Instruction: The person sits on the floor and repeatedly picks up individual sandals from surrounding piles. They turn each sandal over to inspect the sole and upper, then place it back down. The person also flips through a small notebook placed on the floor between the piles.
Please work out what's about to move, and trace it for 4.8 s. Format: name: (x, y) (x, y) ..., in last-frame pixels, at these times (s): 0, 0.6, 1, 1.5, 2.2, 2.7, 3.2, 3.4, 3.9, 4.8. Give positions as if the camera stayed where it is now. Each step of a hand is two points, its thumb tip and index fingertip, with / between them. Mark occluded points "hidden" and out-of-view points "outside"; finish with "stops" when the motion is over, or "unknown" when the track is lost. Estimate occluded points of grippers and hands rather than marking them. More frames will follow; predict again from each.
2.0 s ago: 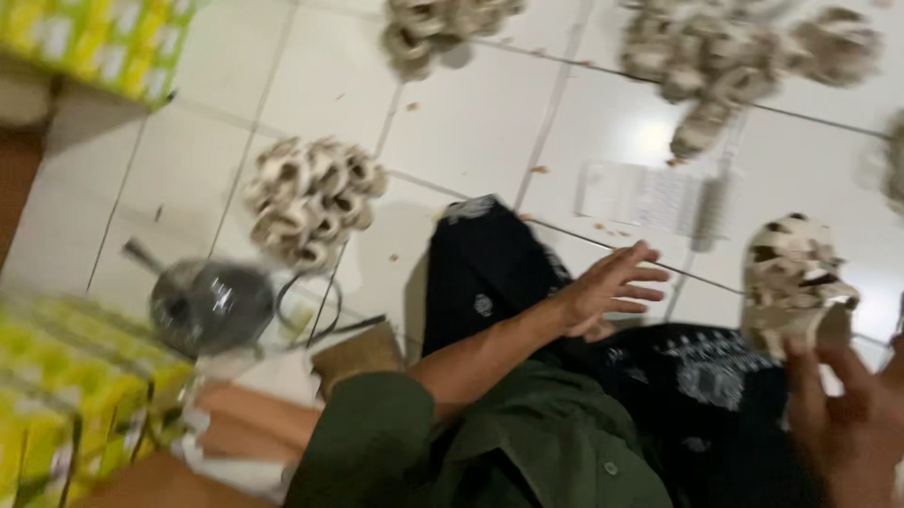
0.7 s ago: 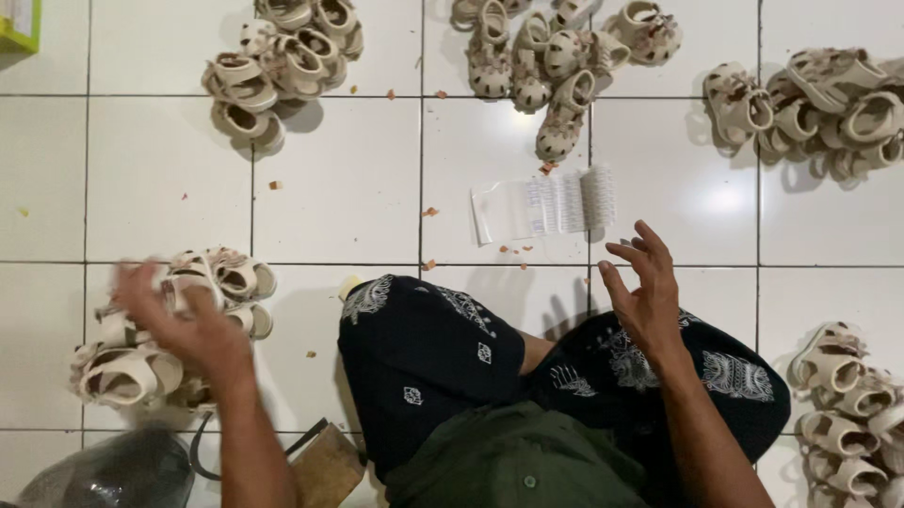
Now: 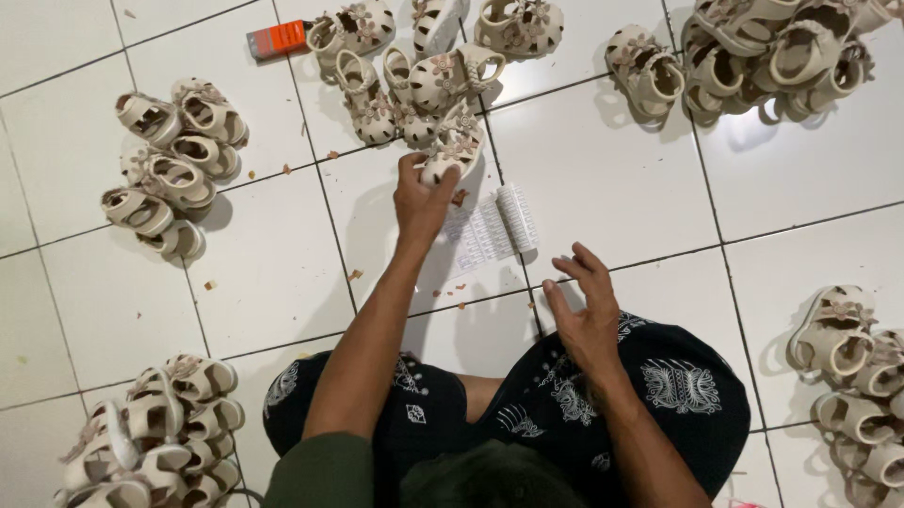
cream toddler sandal: (452, 147) (445, 344) (441, 367) (449, 379) (448, 354) (450, 363) (461, 307) (459, 303) (430, 290) (372, 261)
left hand: (460, 165)/(427, 147) (308, 346)/(422, 333) (324, 399)/(399, 357) (364, 400)/(413, 375) (407, 328)/(419, 338) (408, 318)/(415, 346) (442, 298)/(427, 256) (415, 285)/(426, 260) (422, 318)/(414, 253) (321, 245)/(370, 224)
right hand: (548, 284)/(556, 261) (530, 384)/(526, 362) (511, 434)/(501, 421) (508, 448)/(493, 419) (484, 424)/(473, 397) (483, 431)/(471, 408) (469, 370)/(483, 354) (471, 366)/(479, 349) (461, 366)/(463, 345) (476, 270)/(485, 248)

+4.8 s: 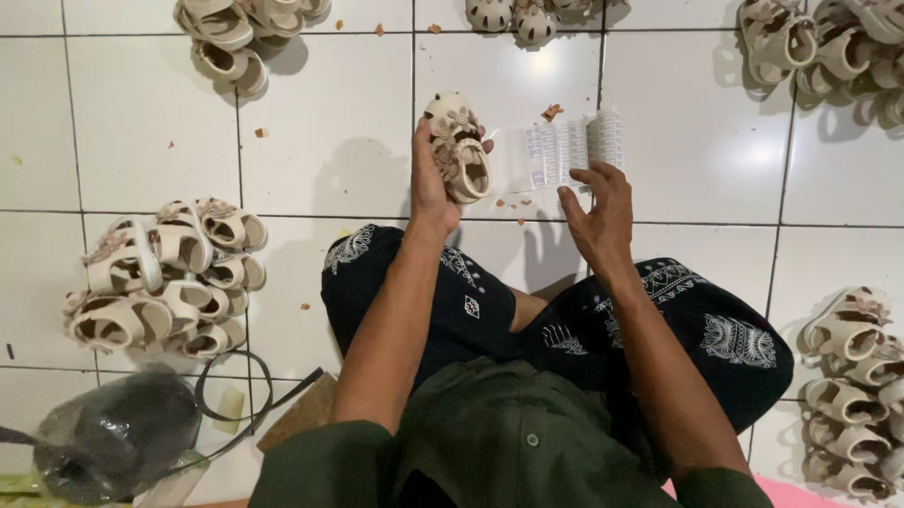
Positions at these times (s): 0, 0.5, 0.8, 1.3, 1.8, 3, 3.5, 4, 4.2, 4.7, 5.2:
cream toddler sandal: (458, 147) (441, 126) (449, 142) (449, 142) (449, 142) (449, 142) (449, 142) (449, 142) (449, 142) (447, 135) (546, 247)
curled sheet of small stickers: (558, 154) (562, 152) (603, 167) (566, 242) (619, 184) (594, 167) (565, 162) (570, 161) (563, 166) (583, 171) (583, 171)
left hand: (417, 111)/(465, 108) (498, 117)/(485, 88) (563, 187)/(558, 128) (584, 202)/(589, 199) (618, 203)/(627, 186) (568, 184)/(564, 147) (517, 223)/(528, 202) (523, 237)/(531, 198) (526, 234)/(531, 196) (473, 164)/(433, 124) (524, 266)/(526, 219)
right hand: (559, 184)/(572, 165) (586, 154)/(618, 144) (646, 176)/(652, 168) (596, 213)/(609, 193) (629, 198)/(644, 192) (611, 160)/(617, 163) (546, 179)/(551, 178) (526, 172)/(535, 166) (553, 165)/(559, 160) (666, 216)/(670, 208) (642, 175)/(627, 160)

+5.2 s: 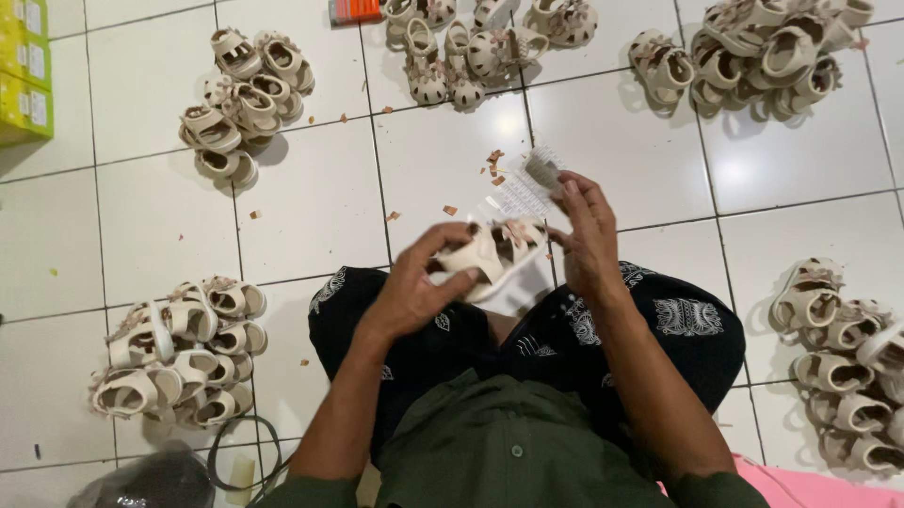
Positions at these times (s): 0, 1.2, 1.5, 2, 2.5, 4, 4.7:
cream toddler sandal: (490, 258) (517, 278) (520, 274) (520, 268) (512, 266) (507, 271) (541, 253)
left hand: (478, 280)/(474, 240) (471, 242)/(538, 250) (473, 242)/(540, 245) (472, 243)/(536, 240) (465, 246)/(536, 246) (461, 260)/(524, 245) (470, 244)/(496, 246)
right hand: (568, 190)/(557, 182) (565, 282)/(551, 285) (531, 309)/(541, 287) (536, 292)/(535, 272) (535, 299)/(535, 277) (480, 341)/(514, 292) (553, 277)/(555, 268)

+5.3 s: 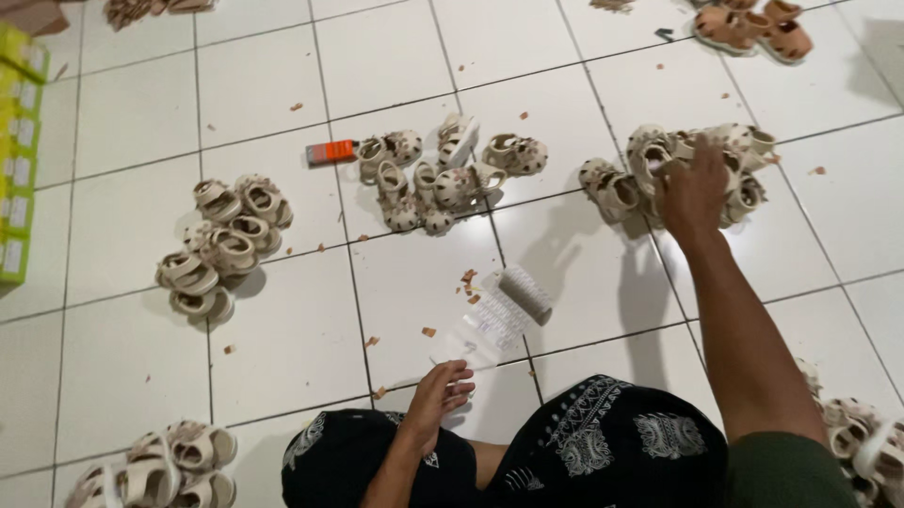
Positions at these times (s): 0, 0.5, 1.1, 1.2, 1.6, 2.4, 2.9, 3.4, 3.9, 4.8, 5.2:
cream toddler sandal: (684, 152) (643, 161) (643, 161) (643, 161) (643, 161) (643, 161) (643, 161) (643, 161) hidden hidden hidden
cream toddler sandal: (468, 185) (468, 185) (476, 209) (478, 241) (503, 332) (436, 437) (481, 500) (507, 502) (503, 496) (495, 455) (492, 453)
left hand: (451, 363)/(467, 365) (456, 324)/(454, 321) (466, 322)/(464, 317) (470, 320)/(466, 302) (522, 415)/(472, 340) (398, 425)/(458, 387) (427, 447)/(508, 427) (459, 454)/(530, 424) (447, 444)/(534, 435) (433, 396)/(521, 393) (428, 399)/(514, 394)
right hand: (648, 176)/(656, 168) (524, 240)/(533, 216) (488, 215)/(494, 210) (506, 232)/(498, 224) (554, 318)/(509, 313) (584, 451)/(552, 430) (602, 430)/(569, 394) (572, 424)/(578, 395) (563, 420)/(569, 415) (553, 461)/(522, 461) (559, 443)/(524, 389)

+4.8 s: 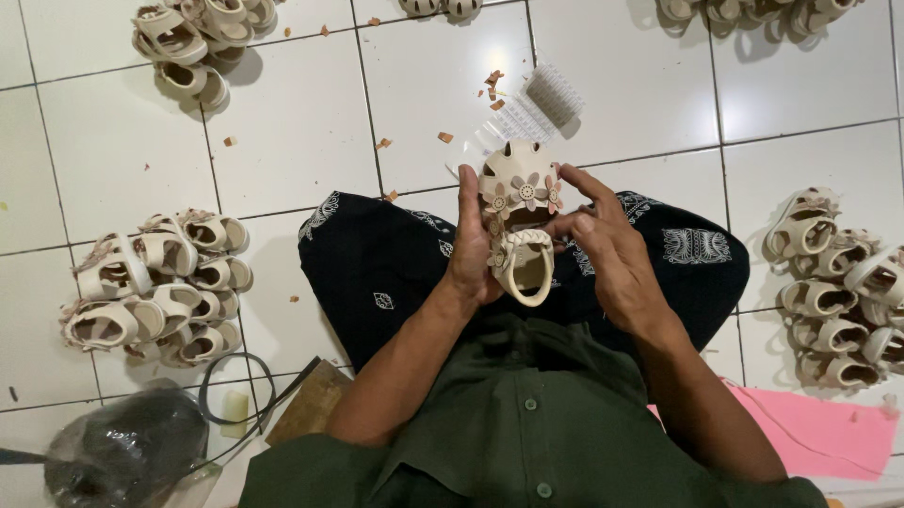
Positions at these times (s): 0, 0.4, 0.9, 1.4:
left hand: (457, 169)/(549, 175) (452, 172)/(542, 177) (451, 172)/(542, 180) (445, 184)/(528, 193)
right hand: (584, 219)/(545, 232) (596, 195)/(555, 168) (599, 196)/(537, 196) (584, 208)/(544, 196)

